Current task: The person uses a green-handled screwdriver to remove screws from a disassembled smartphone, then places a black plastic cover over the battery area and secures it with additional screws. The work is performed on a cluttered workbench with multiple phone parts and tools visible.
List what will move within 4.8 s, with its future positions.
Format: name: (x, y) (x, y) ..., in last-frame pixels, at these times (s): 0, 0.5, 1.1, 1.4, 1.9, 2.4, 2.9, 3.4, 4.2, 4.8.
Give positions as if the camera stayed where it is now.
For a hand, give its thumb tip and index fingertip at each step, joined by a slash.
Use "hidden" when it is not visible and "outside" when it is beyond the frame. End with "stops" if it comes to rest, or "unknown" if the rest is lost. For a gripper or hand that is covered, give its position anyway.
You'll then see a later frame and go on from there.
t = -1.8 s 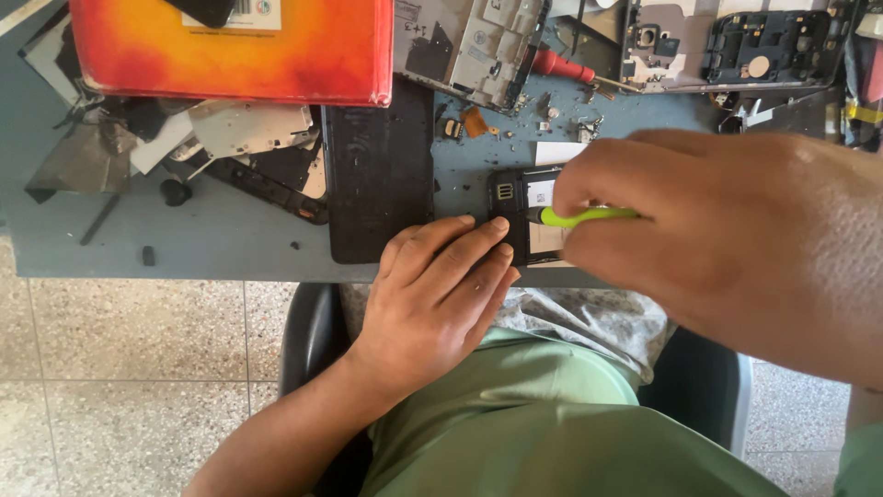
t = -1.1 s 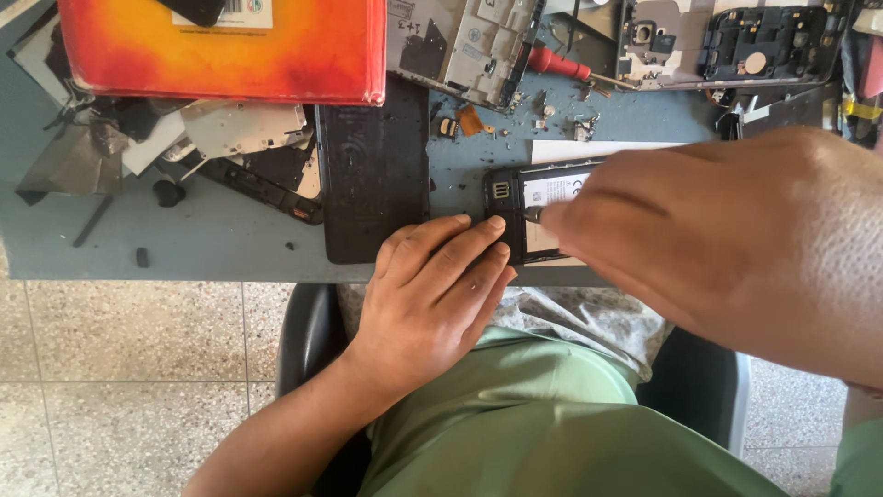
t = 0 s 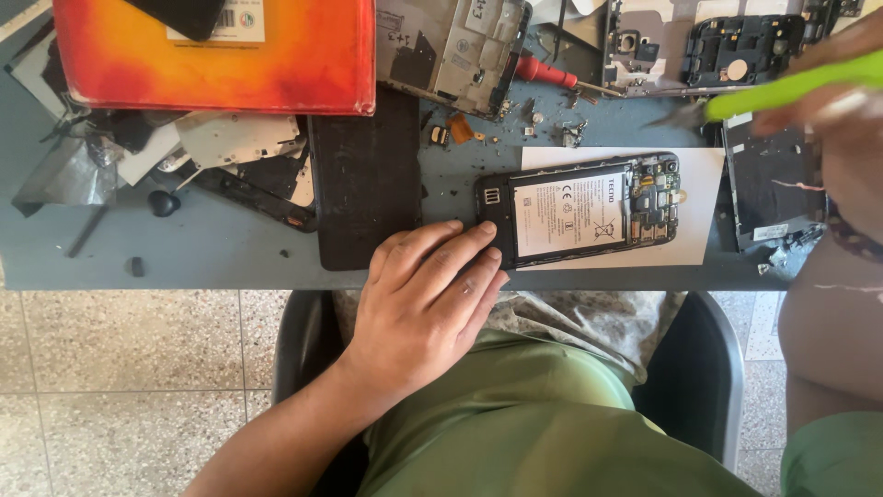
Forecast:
green-handled screwdriver: (780, 92) (695, 107) (619, 96) (616, 86) (629, 102) (607, 139) (613, 139) (473, 185) (532, 222) (639, 164)
small metal phone component: (437, 135) (437, 135) (437, 135) (437, 135) (437, 135) (437, 135) (437, 135) hidden hidden (508, 205)
right hand: (786, 94)/(784, 72) (649, 115)/(648, 89) (595, 109)/(584, 63) (592, 100)/(594, 77) (597, 113)/(595, 84) (602, 156)/(563, 116) (594, 153)/(566, 119) (496, 168)/(444, 146) (533, 212)/(508, 197) (663, 166)/(635, 151)

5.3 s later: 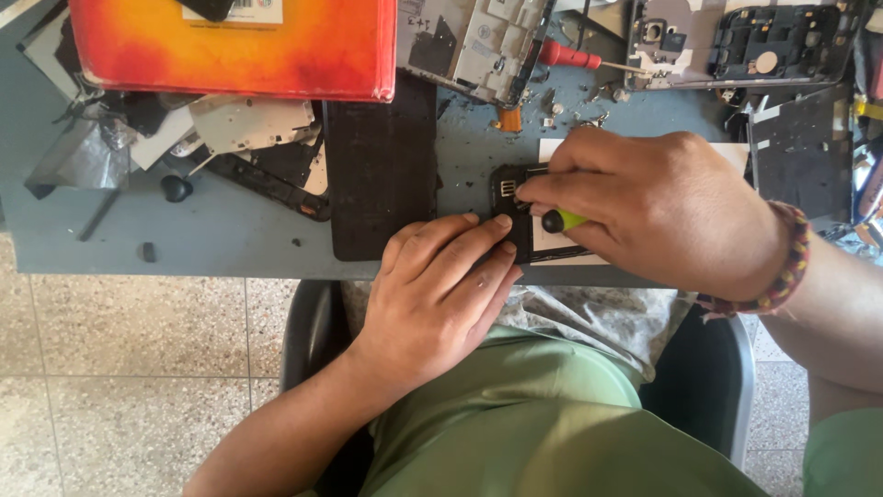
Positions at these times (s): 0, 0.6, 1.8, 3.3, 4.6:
green-handled screwdriver: (566, 220) (582, 208) outside outside (706, 256)
black plastic cover: (773, 43) (773, 43) (773, 43) (772, 82) (595, 237)
round blue fingerprint sensor: (766, 61) (766, 61) (766, 61) (759, 92) hidden
left hand: (510, 271)/(505, 247) (510, 272)/(505, 247) (516, 270)/(515, 254) (532, 272)/(544, 258) (593, 263)/(578, 248)
right hand: (569, 222)/(530, 193) (582, 214)/(560, 186) (838, 233)/(842, 199) (829, 79)/(852, 60) (631, 255)/(633, 203)

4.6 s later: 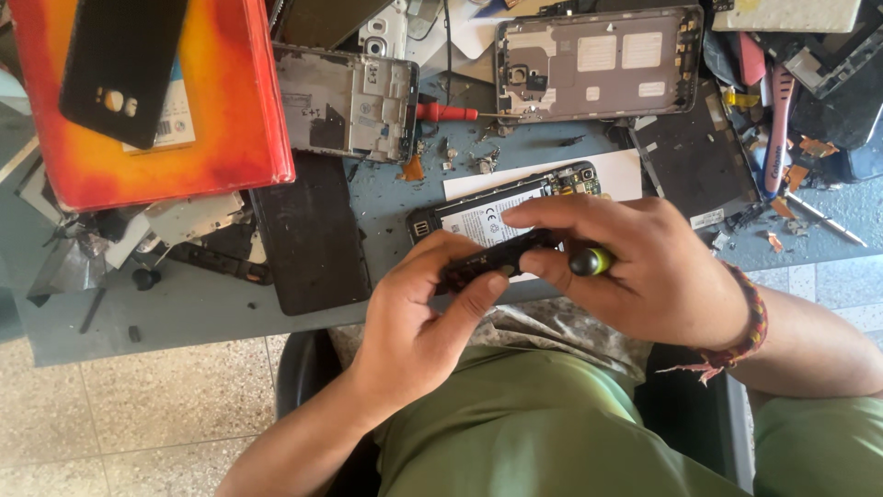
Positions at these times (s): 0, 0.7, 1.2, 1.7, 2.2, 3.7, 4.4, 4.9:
green-handled screwdriver: (593, 260) (582, 261) (570, 270) (542, 305) (664, 243) (667, 262) (804, 295) (784, 290)
black plastic cover: (497, 258) (491, 257) (478, 244) (485, 241) (465, 233) (482, 226) (454, 208) (454, 208)
left hand: (499, 282)/(490, 270) (490, 277)/(489, 268) (484, 268)/(486, 260) (486, 269)/(484, 262) (462, 250)/(439, 201) (490, 257)/(494, 222) (561, 243)/(571, 208) (570, 226)/(558, 219)
right hand: (531, 269)/(519, 223) (525, 273)/(505, 225) (515, 254)/(517, 207) (523, 268)/(502, 250) (607, 225)/(612, 217) (650, 230)/(623, 212) (725, 243)/(727, 247) (758, 273)/(718, 266)

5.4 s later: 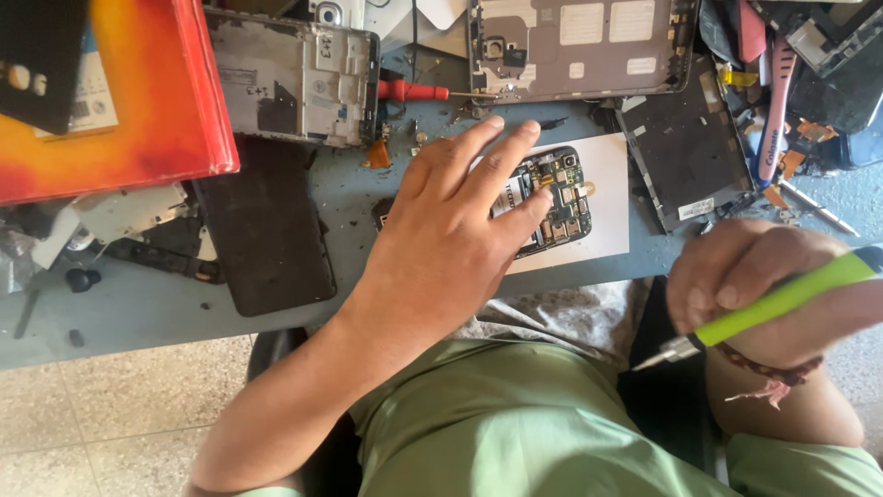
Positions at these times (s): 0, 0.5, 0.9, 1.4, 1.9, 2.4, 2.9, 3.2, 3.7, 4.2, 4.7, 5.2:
green-handled screwdriver: (766, 308) (734, 286) (755, 258) (725, 282) (664, 290) (655, 288) (648, 289) (646, 289) (642, 289) (636, 290) (640, 293) (685, 282)
left hand: (519, 225)/(537, 198) (540, 229)/(531, 210) (536, 248)/(536, 225) (545, 251)/(538, 216) (538, 249)/(529, 215) (535, 243)/(542, 198) (543, 233)/(529, 212) (541, 237)/(533, 206) (544, 236)/(534, 208) (542, 238)/(531, 209) (539, 243)/(540, 209) (540, 249)/(537, 226)
right hand: outside/(742, 303) outside/(721, 281) (877, 242)/(749, 262) (678, 253)/(712, 230) (604, 262)/(633, 258) (596, 262)/(623, 257) (590, 258)/(611, 259) (590, 260)/(610, 258) (587, 261)/(604, 259) (585, 259)/(601, 262) (589, 261)/(607, 263) (630, 249)/(661, 244)

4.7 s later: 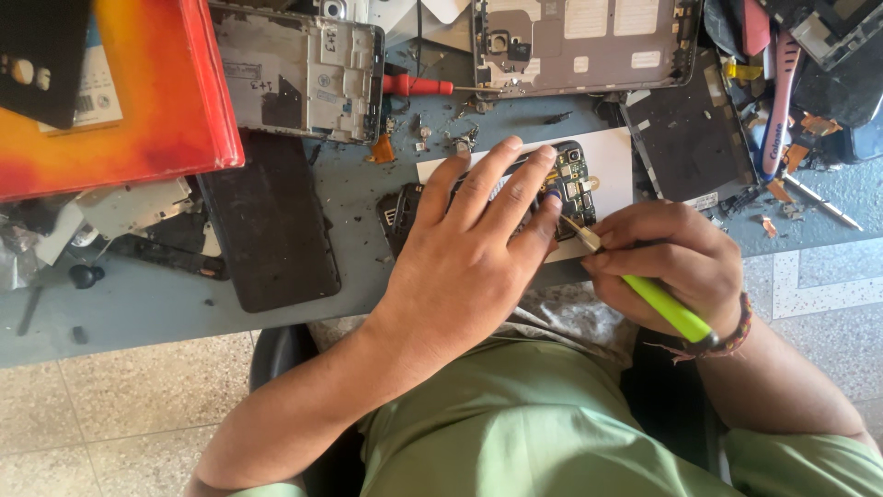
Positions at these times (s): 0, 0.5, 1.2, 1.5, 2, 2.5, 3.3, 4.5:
green-handled screwdriver: (646, 287) (691, 276) (680, 268) (680, 268) (681, 268) (678, 268) (679, 269) (728, 292)
black plastic cover: (410, 206) (410, 206) (410, 206) (410, 206) (410, 206) (410, 206) (463, 219) (477, 248)
left hand: (544, 238)/(545, 203) (545, 244)/(542, 221) (546, 242)/(541, 219) (543, 242)/(538, 219) (543, 243)/(537, 224) (546, 241)/(540, 221) (453, 263)/(452, 174) (502, 272)/(522, 258)
right hand: (594, 256)/(612, 257) (636, 243)/(667, 238) (628, 241)/(658, 236) (629, 240)/(660, 236) (627, 240)/(657, 235) (624, 238)/(653, 237) (624, 241)/(653, 239) (707, 272)/(673, 261)

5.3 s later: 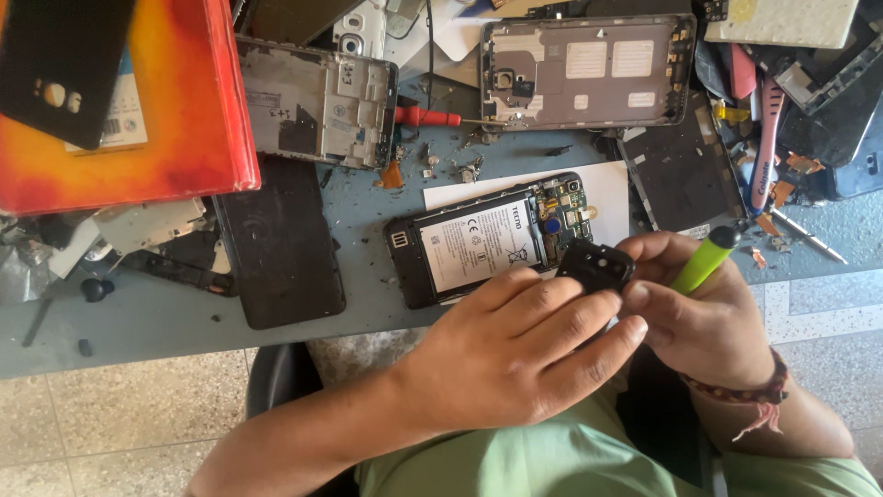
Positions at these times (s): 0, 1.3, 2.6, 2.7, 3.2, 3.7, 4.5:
green-handled screwdriver: (698, 266) (626, 212) (682, 216) (691, 214) (716, 200) (684, 229) (665, 253)
opened smartphone with white battery: (490, 239) (493, 233) (510, 245) (514, 245) (522, 254) (509, 247) (523, 243)
black plastic cover: (593, 272) (558, 219) (575, 228) (580, 228) (595, 240) (573, 222) (592, 221)
round blue fingerprint sensor: (552, 225) (552, 225) hidden hidden hidden (559, 232) (577, 235)
left hand: (599, 353)/(635, 321) (527, 293)/(530, 238) (523, 276)/(563, 233) (524, 279)/(563, 236) (519, 281)/(574, 238) (506, 318)/(551, 221) (512, 309)/(571, 227)
right hand: (642, 290)/(625, 255) (577, 207)/(589, 172) (600, 231)/(605, 197) (605, 233)/(609, 199) (624, 232)/(625, 205) (613, 256)/(607, 254) (587, 285)/(590, 238)

